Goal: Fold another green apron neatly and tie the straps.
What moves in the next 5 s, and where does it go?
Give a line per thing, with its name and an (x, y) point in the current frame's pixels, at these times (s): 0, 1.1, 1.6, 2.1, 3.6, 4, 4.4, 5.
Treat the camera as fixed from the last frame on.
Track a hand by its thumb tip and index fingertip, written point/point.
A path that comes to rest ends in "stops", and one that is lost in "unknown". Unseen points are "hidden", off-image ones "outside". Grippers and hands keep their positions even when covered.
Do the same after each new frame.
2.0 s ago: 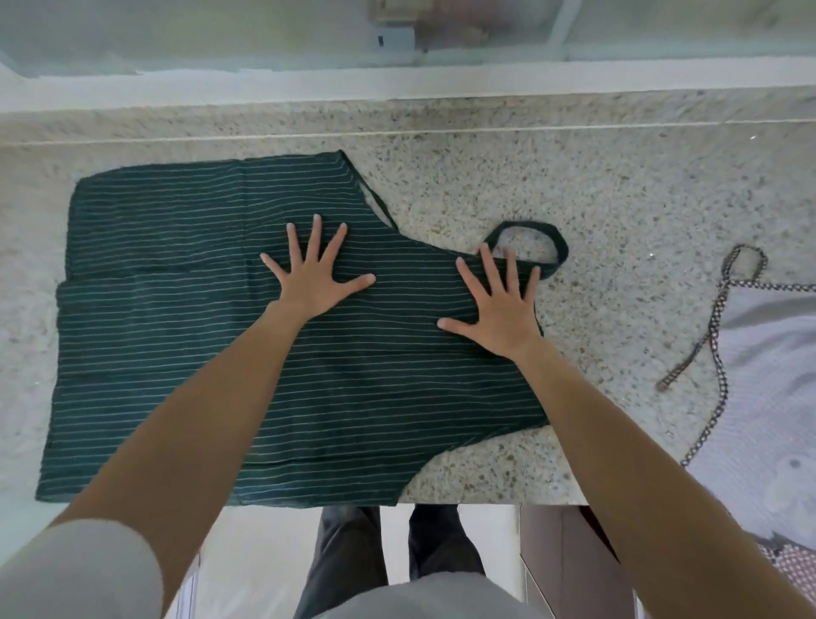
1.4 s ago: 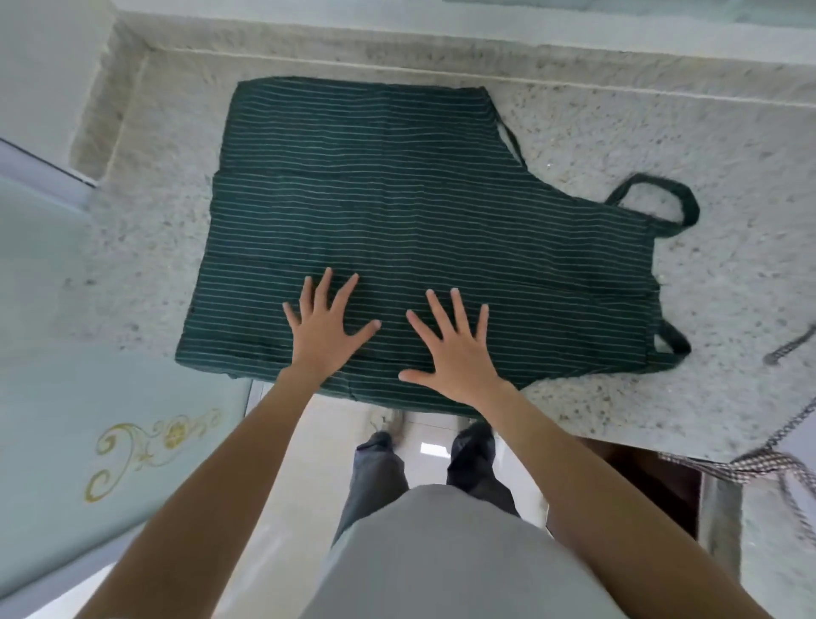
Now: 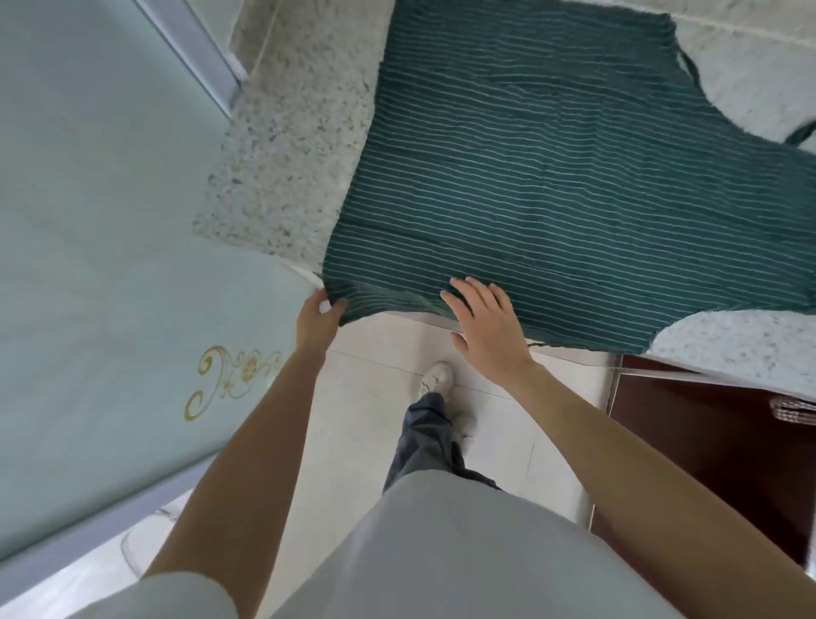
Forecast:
green striped apron: (555, 185) (570, 195) (591, 227) (638, 176) (567, 107) (564, 109) (564, 102) (600, 121)
left hand: (343, 300)/(338, 293) (472, 346)/(469, 316) (374, 324)/(388, 315) (389, 196)/(391, 188) (454, 14)/(451, 14) (469, 2)/outside (605, 162)/(611, 117) (738, 248)/(737, 223)
right hand: (456, 336)/(451, 295) (514, 337)/(515, 330) (605, 388)/(601, 368) (729, 251)/(719, 245) (658, 35)/(667, 44) (658, 32)/(685, 31) (683, 191)/(707, 182) (809, 260)/outside

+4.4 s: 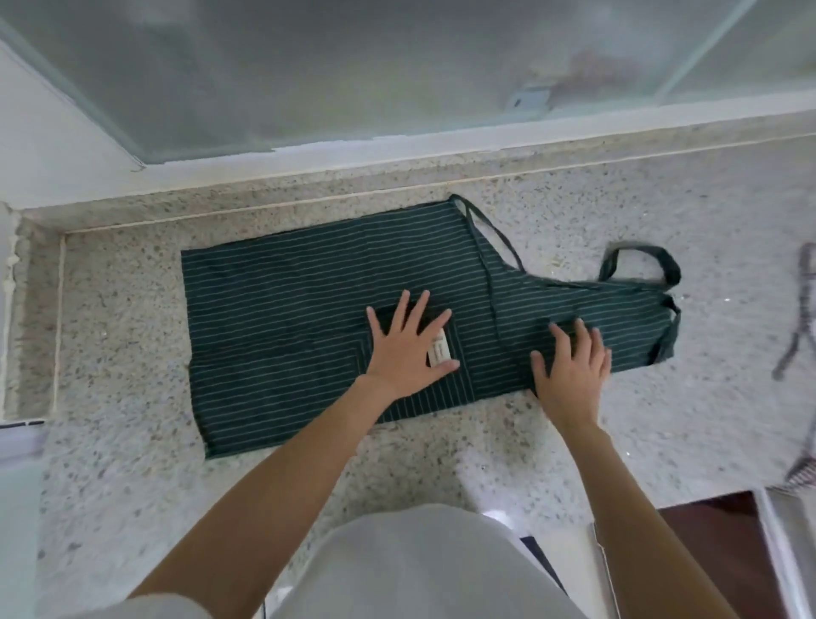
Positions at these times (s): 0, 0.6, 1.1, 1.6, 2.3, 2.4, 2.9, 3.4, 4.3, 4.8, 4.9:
green striped apron: (395, 319) (421, 347) (481, 353) (482, 349) (449, 344) (457, 343) (446, 344) (440, 368) (437, 324) (432, 318) (433, 317)
left hand: (457, 363)/(446, 309) (605, 408)/(594, 377) (584, 393)/(576, 388) (620, 411)/(610, 380) (520, 376)/(509, 364) (555, 344)/(547, 337) (460, 401)/(445, 373) (336, 445)/(342, 426) (278, 300)/(276, 297) (299, 300)/(307, 276) (371, 309)/(377, 289)
right hand: (538, 353)/(555, 333) (667, 377)/(679, 380) (760, 355)/(758, 349) (714, 359)/(705, 329) (598, 402)/(590, 361) (599, 403)/(591, 360) (512, 448)/(496, 420) (502, 440)/(501, 437) (479, 267)/(484, 265) (476, 276)/(475, 263) (481, 288)/(478, 269)

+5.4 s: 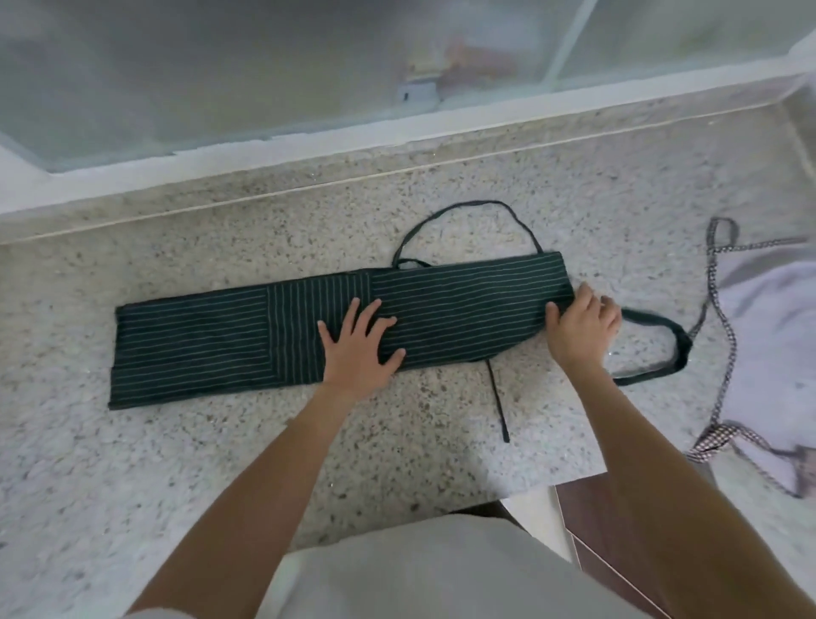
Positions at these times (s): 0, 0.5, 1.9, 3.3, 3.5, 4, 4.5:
green striped apron: (351, 325) (353, 330) (349, 339) (475, 314) (479, 319) (481, 315) (481, 323)
left hand: (404, 348)/(393, 319) (413, 357)/(393, 311) (123, 381)/(112, 377) (379, 387)/(380, 358) (373, 385)/(385, 356) (376, 314)/(378, 316) (382, 329)/(372, 332)
right hand: (552, 303)/(586, 288) (564, 300)/(587, 267) (352, 403)/(336, 387) (586, 287)/(592, 249) (581, 304)/(591, 269) (577, 293)/(583, 289) (541, 316)/(537, 296)

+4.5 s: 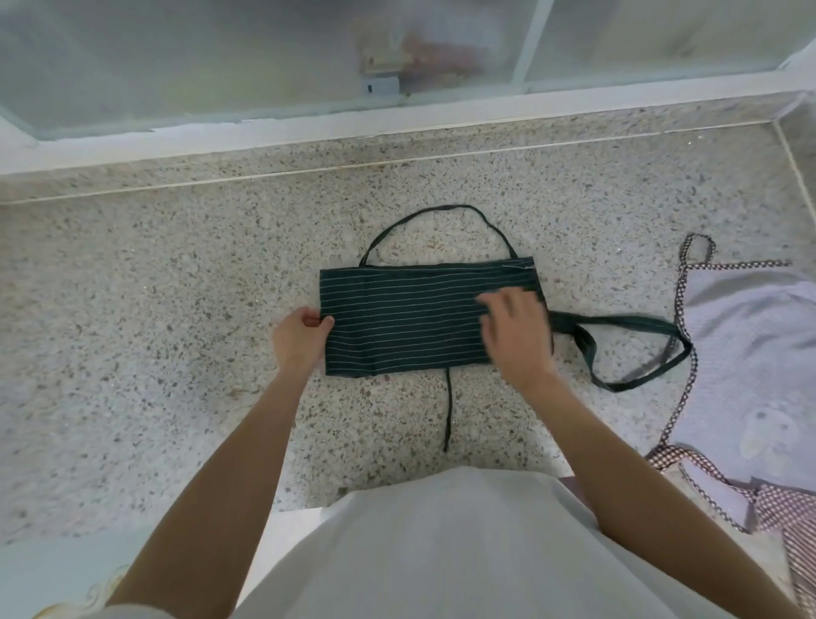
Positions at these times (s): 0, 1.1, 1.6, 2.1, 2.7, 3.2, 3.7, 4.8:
green striped apron: (427, 316) (530, 299) (536, 290) (545, 290) (541, 291) (551, 268) (514, 294) (507, 303)
left hand: (330, 314)/(323, 316) (466, 291)/(470, 273) (514, 227)/(505, 224) (519, 321)/(530, 286) (463, 294)/(471, 271) (515, 253)/(496, 263) (487, 259)/(472, 243) (490, 327)/(490, 288)
right hand: (485, 314)/(485, 295) (540, 370)/(536, 357) (573, 343)/(569, 348) (556, 348)/(567, 324) (567, 363)/(565, 331) (602, 258)/(604, 259) (538, 324)/(538, 337) (520, 329)/(536, 298)

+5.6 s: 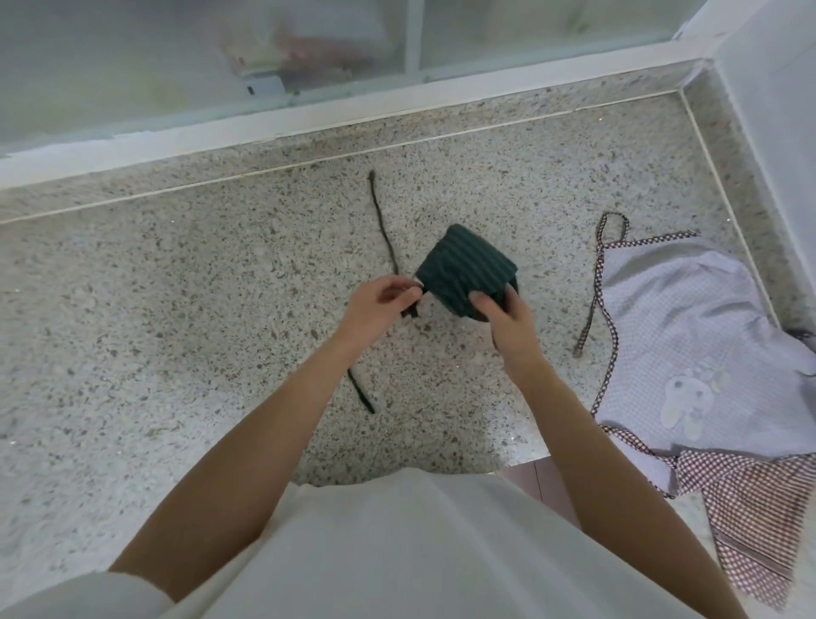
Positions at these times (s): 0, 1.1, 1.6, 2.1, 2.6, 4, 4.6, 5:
green striped apron: (467, 271) (482, 298) (454, 405) (381, 297) (397, 282) (380, 287) (375, 305) (373, 307)
left hand: (419, 290)/(420, 287) (451, 339)/(455, 340) (415, 371)/(417, 376) (361, 290)/(357, 281) (389, 284)/(394, 272) (327, 300)/(327, 302) (355, 332)/(356, 318) (344, 322)/(342, 304)
right hand: (468, 293)/(472, 278) (519, 353)/(500, 300) (479, 419)/(452, 374) (383, 304)/(389, 291) (411, 293)/(433, 263) (353, 309)/(351, 303) (366, 317)/(351, 321) (348, 308)/(348, 309)

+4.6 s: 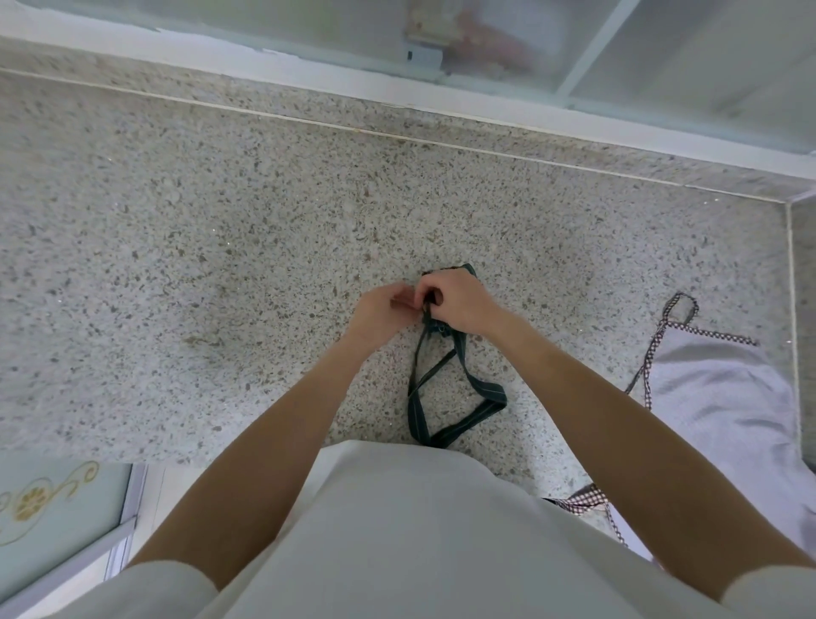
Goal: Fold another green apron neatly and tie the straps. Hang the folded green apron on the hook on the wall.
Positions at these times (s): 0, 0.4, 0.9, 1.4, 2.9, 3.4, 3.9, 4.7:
green striped apron: (445, 300) (443, 301) (438, 304) (438, 305) (435, 304) (437, 307) (438, 313) outside
left hand: (416, 318)/(420, 305) (410, 304)/(414, 287) (399, 302)/(398, 294) (393, 306)/(394, 301) (404, 289)/(404, 291) (409, 316)/(414, 299) (421, 426)/(441, 406) outside
right hand: (432, 307)/(418, 307) (422, 293)/(419, 294) (425, 298)/(415, 278) (443, 299)/(436, 294) (472, 292)/(476, 306) (493, 354)/(485, 345) (491, 446)/(491, 439) outside

